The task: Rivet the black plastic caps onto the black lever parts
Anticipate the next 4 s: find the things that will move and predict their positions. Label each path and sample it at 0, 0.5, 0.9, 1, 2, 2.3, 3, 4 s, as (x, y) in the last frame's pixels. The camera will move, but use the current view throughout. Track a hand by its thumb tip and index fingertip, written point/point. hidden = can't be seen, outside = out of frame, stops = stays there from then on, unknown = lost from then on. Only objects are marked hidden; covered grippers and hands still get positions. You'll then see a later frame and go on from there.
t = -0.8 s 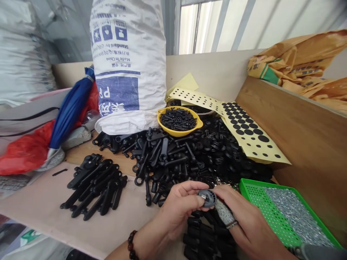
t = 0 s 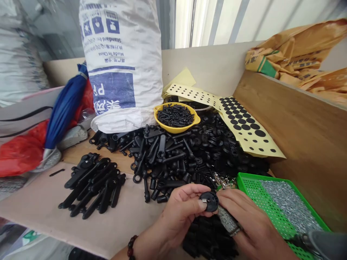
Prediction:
round black plastic cap: (209, 201) (210, 204) (211, 217) (209, 225) outside outside outside (203, 231)
small metal pin: (204, 201) (207, 203) (208, 217) (208, 227) outside outside outside hidden
left hand: (213, 204)/(210, 192) (213, 206)/(208, 194) (214, 218)/(210, 207) (210, 227)/(209, 215) outside outside outside (202, 236)/(201, 231)
right hand: (230, 212)/(212, 202) (235, 220)/(217, 208) (230, 227)/(214, 215) (227, 234)/(210, 220) outside outside outside (219, 250)/(211, 253)

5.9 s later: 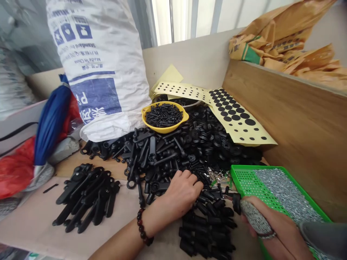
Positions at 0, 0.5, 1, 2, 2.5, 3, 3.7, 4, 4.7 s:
round black plastic cap: (237, 203) (239, 203) (243, 201) (223, 214) (231, 212) (229, 211) (229, 216) (231, 215) (230, 213)
black plastic sleeve: hidden hidden hidden (212, 208) (219, 208) (215, 208) (214, 210) hidden hidden
left hand: (196, 191)/(196, 191) (211, 200)/(208, 199) (215, 195)/(215, 193) (211, 192)/(217, 205) (221, 207)/(225, 211) (218, 210)/(220, 209) (217, 213)/(221, 212) (216, 225)/(229, 226) (217, 226)/(223, 225)
right hand: (245, 212)/(253, 231) (247, 213)/(251, 225) (254, 207)/(250, 223) (235, 223)/(228, 231) (227, 209)/(231, 234) (227, 204)/(230, 229) (222, 208)/(226, 232) (227, 209)/(230, 234) (227, 205)/(230, 229)

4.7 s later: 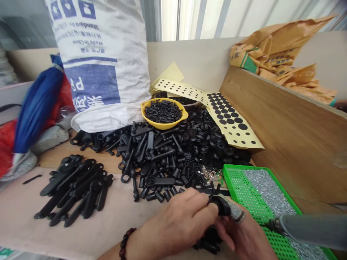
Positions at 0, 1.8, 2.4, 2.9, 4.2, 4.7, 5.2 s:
round black plastic cap: (222, 206) hidden (232, 190) (229, 197) (223, 194) (219, 193) (218, 192)
black plastic sleeve: hidden hidden (222, 186) (217, 192) hidden hidden hidden
flat black plastic lever: (161, 181) hidden (198, 198) (196, 201) (208, 200) stops
left hand: (212, 217)/(217, 216) (161, 181)/(170, 175) (204, 199)/(200, 193) (207, 207)/(207, 192) (215, 217)/(214, 189) (208, 213)/(216, 195) (209, 211)/(215, 191)

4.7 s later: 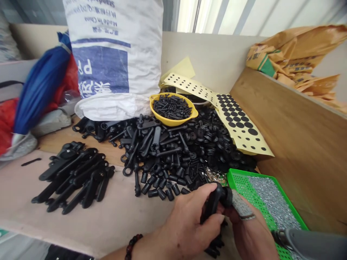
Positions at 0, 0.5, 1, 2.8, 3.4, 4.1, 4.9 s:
flat black plastic lever: (212, 203) (213, 202) (212, 200) (230, 191) (231, 187) (233, 188) (234, 187)
grey electric screwdriver: (317, 245) (317, 245) (317, 245) hidden outside (333, 173) outside
left hand: (216, 217)/(226, 198) (216, 215)/(224, 195) (216, 214)/(228, 209) (246, 187)/(241, 191) (242, 185)/(239, 189) (245, 187)/(240, 190) (239, 188)/(240, 192)
right hand: (223, 197)/(222, 204) (221, 197)/(221, 204) (221, 196)/(223, 217) unknown

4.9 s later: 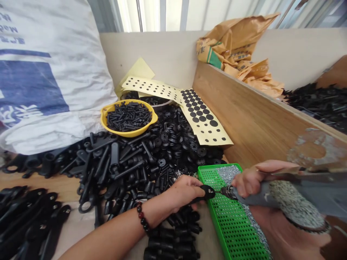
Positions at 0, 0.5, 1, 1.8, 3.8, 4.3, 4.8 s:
flat black plastic lever: (202, 194) (204, 193) (204, 192) (204, 192) hidden (41, 198) (41, 198)
grey electric screwdriver: (304, 194) (300, 201) (309, 177) (271, 162) hidden hidden hidden
left hand: (206, 195)/(208, 198) (206, 194)/(209, 197) (208, 197)/(208, 199) (208, 200)/(209, 201) (16, 228)/(27, 215) (82, 213)/(91, 199) (147, 210)/(151, 211)
right hand: (305, 185)/(266, 171) (269, 190)/(247, 185) (286, 166)/(256, 159) (229, 160)/(230, 159) unknown

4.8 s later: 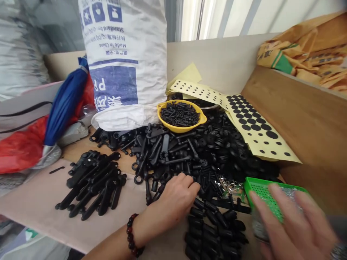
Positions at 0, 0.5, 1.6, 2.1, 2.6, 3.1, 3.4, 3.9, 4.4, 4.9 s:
small metal pin: hidden hidden hidden (222, 181) (220, 191) (221, 198) (222, 204) (221, 205) (219, 204) (223, 200)
left hand: (192, 194)/(195, 196) (201, 193)/(204, 197) (205, 193)/(206, 195) (218, 191)/(213, 191) (215, 191)/(222, 199) (198, 189)/(205, 189) (176, 200)/(179, 198) (193, 215)/(193, 220) (197, 207)/(197, 209) (194, 211)/(192, 210)

